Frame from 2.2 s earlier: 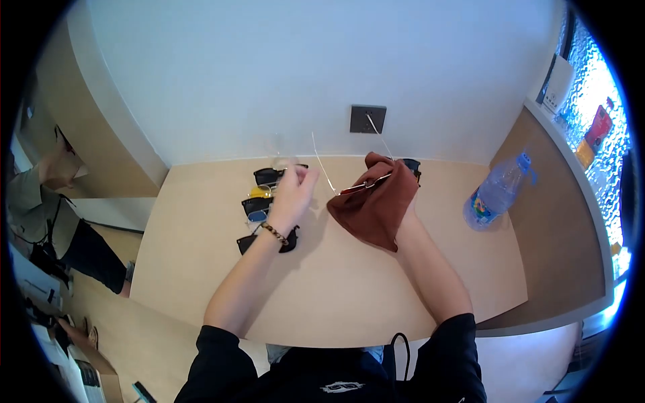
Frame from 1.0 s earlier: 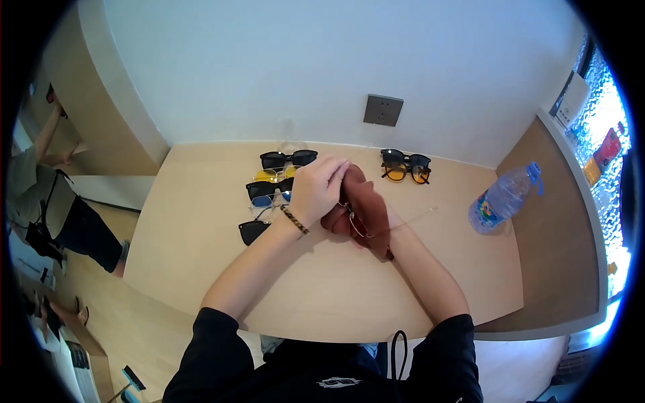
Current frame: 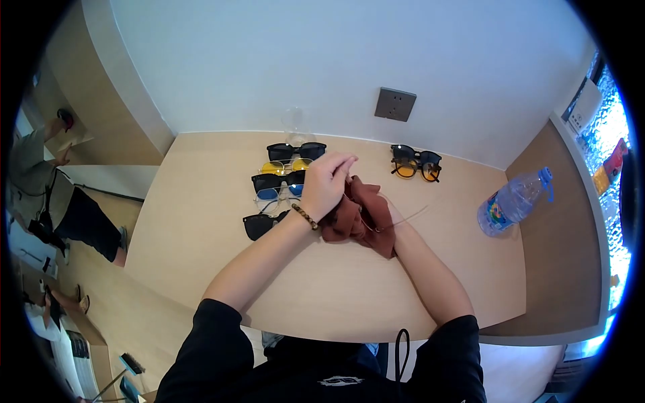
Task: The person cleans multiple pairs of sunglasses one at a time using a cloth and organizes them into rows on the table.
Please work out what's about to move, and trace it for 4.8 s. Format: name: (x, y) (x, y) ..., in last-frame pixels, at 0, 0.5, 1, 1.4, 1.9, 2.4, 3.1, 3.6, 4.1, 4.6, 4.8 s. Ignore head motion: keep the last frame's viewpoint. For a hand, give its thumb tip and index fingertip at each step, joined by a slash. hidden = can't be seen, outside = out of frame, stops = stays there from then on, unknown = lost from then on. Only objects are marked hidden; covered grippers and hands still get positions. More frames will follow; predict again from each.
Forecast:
reddish-brown cleaning cloth: (361, 218) (361, 231) (352, 237) (350, 239) (353, 228) (362, 221) (349, 227) (356, 229) (359, 221) stops
red-lens sunglasses with thin metal frame: (351, 207) (332, 184) (359, 178) (353, 177) (301, 136) (350, 183) (314, 158) (357, 176) (314, 223) (279, 233) (274, 222)
left hand: (352, 162)/(355, 161) (327, 135)/(335, 130) (369, 174)/(377, 157) (369, 172)/(361, 173) (317, 131)/(312, 141) (354, 185)/(346, 185) (316, 146)/(325, 150) (366, 175)/(367, 168) (318, 230)/(322, 212) (282, 243)/(289, 221) (273, 232)/(283, 212)
right hand: (346, 216)/(343, 198) (355, 194)/(343, 216) (340, 240)/(330, 233) (346, 199)/(327, 217) (359, 193)/(343, 216) (373, 174)/(361, 187) (348, 191)/(342, 208) (368, 178)/(347, 185) (368, 182)/(355, 194) (364, 187)/(361, 199) (366, 187)/(364, 199)

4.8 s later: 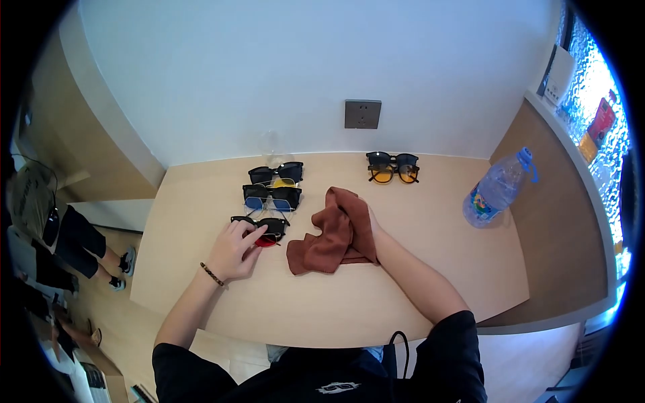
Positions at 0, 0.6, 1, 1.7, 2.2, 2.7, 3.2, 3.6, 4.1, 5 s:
reddish-brown cleaning cloth: (336, 232) (339, 230) (346, 235) (354, 234) (336, 230) (329, 229) (333, 238) (338, 232) (344, 224) (332, 248)
orange-lens sunglasses with dark frame: (395, 174) (395, 174) (395, 174) (394, 149) (331, 167) (322, 188) (318, 214) (317, 192) (308, 182) (346, 220)
left hand: (259, 250)/(265, 231) (264, 248)/(279, 227) (383, 175)/(386, 166) (390, 165)/(383, 157) (333, 166)/(333, 171) (302, 150)/(318, 157) (301, 205)/(310, 201) (295, 158)/(295, 158) (291, 145)/(295, 137) (345, 187)/(344, 185)
right hand: (337, 198)/(337, 210) (340, 191)/(334, 204) (352, 182)/(333, 178) (365, 181)/(345, 186) (344, 200)/(335, 192) (346, 205)/(333, 195) (349, 205)/(332, 201) (352, 194)/(340, 189) (339, 188)/(336, 196) (334, 205)/(324, 196)

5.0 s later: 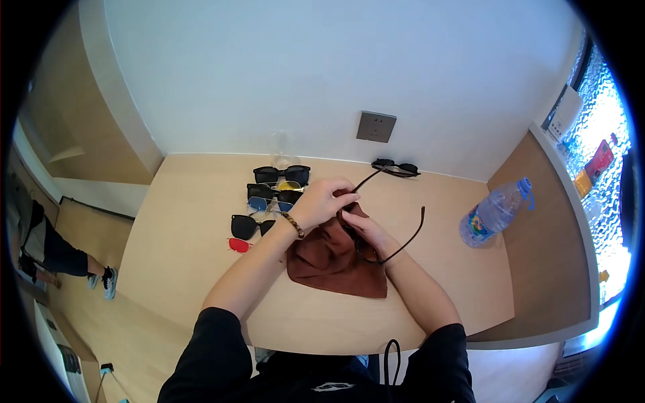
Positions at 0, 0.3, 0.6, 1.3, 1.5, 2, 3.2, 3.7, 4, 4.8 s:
reddish-brown cleaning cloth: (335, 256) (339, 240) (365, 204) (371, 208) (343, 240) (349, 225) (353, 220) (354, 233) (346, 230) (351, 229)
orange-lens sunglasses with dark frame: (353, 230) (344, 230) (352, 219) (352, 237) (365, 246) (359, 224) (366, 221) (368, 230) (358, 231) (346, 206)
left hand: (356, 198)/(354, 195) (347, 192)/(342, 193) (343, 185)/(340, 183) (356, 199)/(356, 199) (365, 203)/(363, 207) (350, 176)/(352, 172) (354, 182)/(357, 176) (360, 188)/(362, 181) (358, 182)/(360, 177) (342, 165)/(339, 165)
right hand: (341, 213)/(332, 204) (367, 191)/(354, 191) (395, 182)/(380, 176) (392, 221)/(376, 212) (363, 227)/(346, 231) (367, 215)/(363, 211) (358, 192)/(362, 183) (358, 205)/(349, 210) (357, 204)/(345, 203) (362, 223)/(350, 213)

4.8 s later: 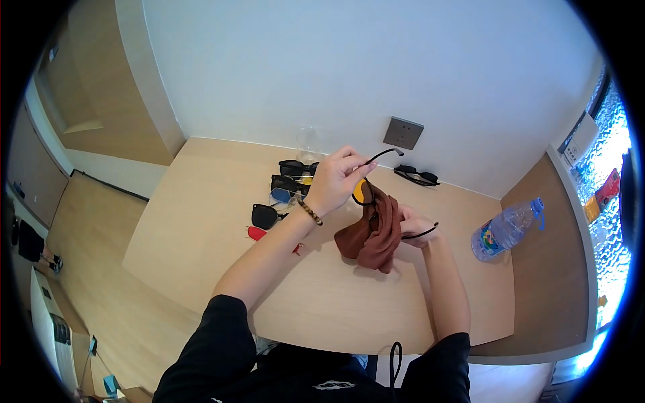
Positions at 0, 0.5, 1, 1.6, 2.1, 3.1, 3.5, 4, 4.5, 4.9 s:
reddish-brown cleaning cloth: (373, 230) (374, 220) (421, 199) (403, 199) (409, 198) (427, 214) (479, 189) (386, 229) (395, 217) (393, 219)
orange-lens sunglasses with dark frame: (371, 207) (367, 197) (358, 180) (373, 195) (374, 201) (382, 233) (379, 204) (359, 227) (356, 201) (345, 172)
left hand: (372, 167)/(369, 166) (355, 159)/(353, 164) (340, 149)/(343, 153) (359, 158)/(356, 167) (364, 176)/(353, 182) (381, 199)/(380, 203) (371, 164)/(379, 165) (375, 210)/(376, 206) (390, 182)/(396, 184) (355, 139)/(362, 154)
right hand: (385, 225)/(373, 214) (389, 196)/(383, 192) (419, 191)/(415, 179) (418, 194)/(415, 179) (424, 181)/(411, 180) (447, 175)/(434, 172) (489, 168)/(480, 172) (384, 211)/(374, 217) (409, 181)/(389, 187) (408, 185)/(395, 194)

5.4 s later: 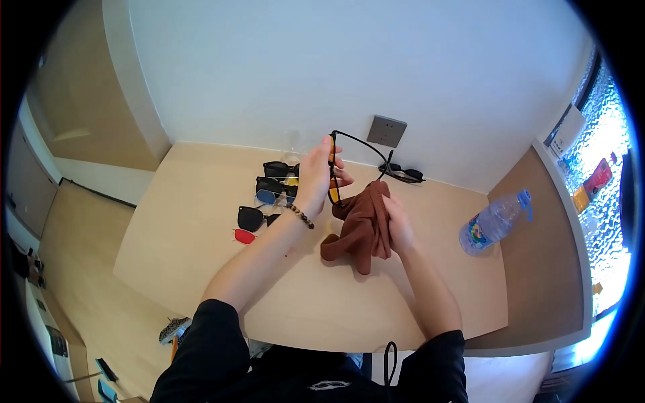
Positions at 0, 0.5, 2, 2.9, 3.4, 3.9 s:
reddish-brown cleaning cloth: (361, 228) (389, 211) (354, 224) (365, 221) (363, 221) (368, 213)
orange-lens sunglasses with dark frame: (333, 170) (337, 176) (342, 179) (282, 241) (264, 256) (271, 251)
left hand: (326, 138)/(340, 153) (329, 143)/(342, 155) (349, 163)/(354, 161) (293, 252)/(292, 223) (277, 272)/(277, 239) (281, 268)/(287, 237)
right hand: (381, 191)/(365, 197) (416, 178)/(400, 178) (354, 205)/(351, 195) (383, 190)/(376, 192) (379, 193)/(374, 193) (404, 189)/(385, 184)

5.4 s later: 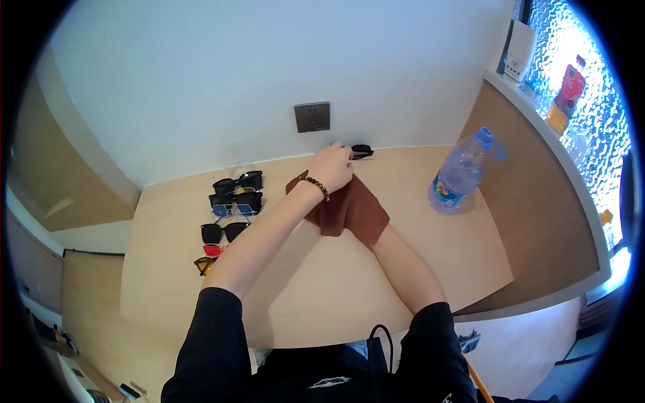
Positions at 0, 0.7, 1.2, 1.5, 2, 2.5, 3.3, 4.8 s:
reddish-brown cleaning cloth: (348, 208) (350, 203) (339, 199) (323, 218) (315, 223) (316, 219) (306, 219) (292, 251)
black sunglasses with dark lenses: (354, 152) (357, 157) (308, 141) (299, 177) (307, 173) (306, 177) (292, 181) (281, 219)
left hand: (350, 161)/(348, 157) (356, 167)/(352, 159) (308, 137)/(302, 140) (299, 170)/(296, 172) (305, 178)/(294, 158) (289, 168)/(295, 173) (257, 158)/(262, 133) (290, 172)/(295, 179)
right hand: (323, 185)/(317, 175) (330, 185)/(325, 179) (315, 193)/(316, 196) (295, 207)/(298, 213) (287, 199)/(285, 206) (295, 200)/(300, 206) (283, 198)/(276, 207) (266, 253)/(261, 244)

